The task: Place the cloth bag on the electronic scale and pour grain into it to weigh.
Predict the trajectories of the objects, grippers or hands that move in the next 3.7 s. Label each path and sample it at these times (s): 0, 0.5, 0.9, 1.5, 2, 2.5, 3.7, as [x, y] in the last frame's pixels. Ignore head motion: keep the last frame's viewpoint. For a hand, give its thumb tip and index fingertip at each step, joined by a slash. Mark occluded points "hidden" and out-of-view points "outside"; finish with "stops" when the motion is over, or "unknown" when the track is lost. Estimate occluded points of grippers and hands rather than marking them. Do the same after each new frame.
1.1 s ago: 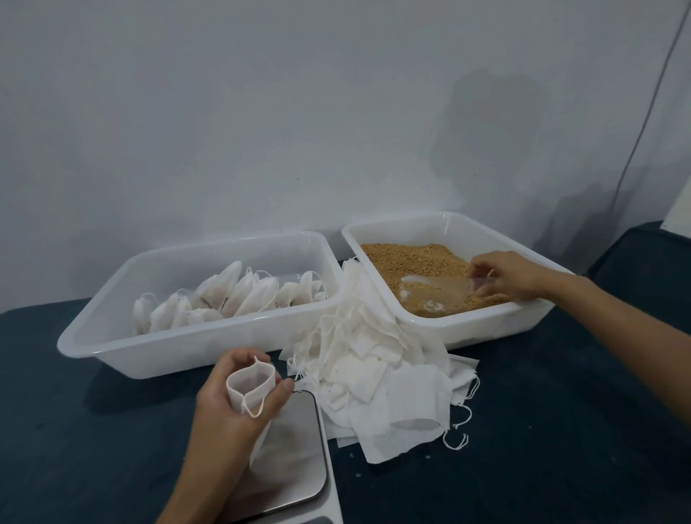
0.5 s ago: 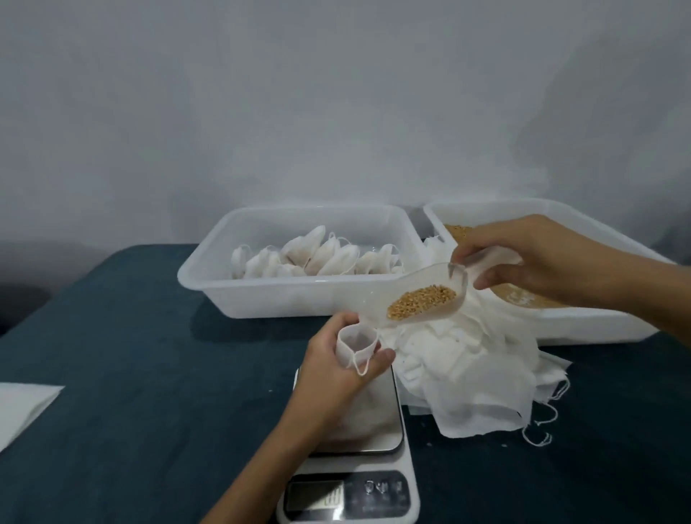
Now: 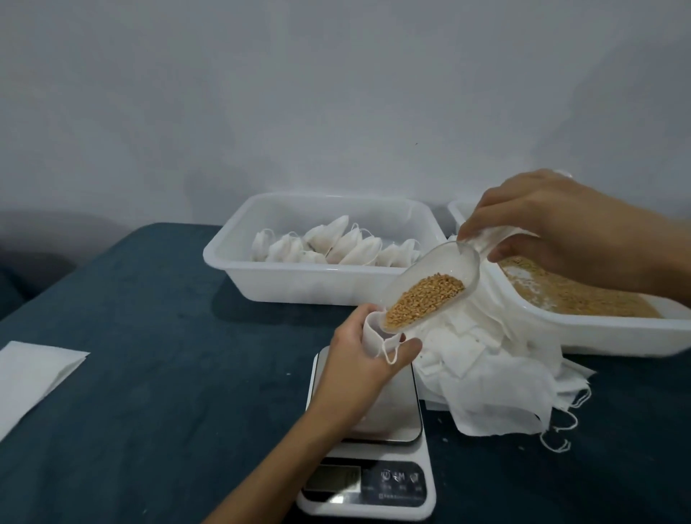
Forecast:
clear plastic scoop: [445, 274] [436, 272] [426, 264] [539, 274] [530, 284] [542, 291] [542, 291]
white drawstring cloth bag: [381, 342] [379, 342] [378, 343] [376, 347] [370, 352] [364, 358] [393, 283]
left hand: [419, 343]/[399, 326] [414, 341]/[394, 324] [411, 342]/[392, 311] [423, 354]/[385, 294] [398, 366]/[388, 321] [376, 354]/[382, 339] [386, 280]/[372, 302]
right hand: [492, 263]/[462, 244] [484, 247]/[448, 239] [489, 211]/[440, 223] [562, 294]/[578, 287] [529, 259]/[538, 245] [402, 301]/[401, 303] [482, 269]/[478, 281]

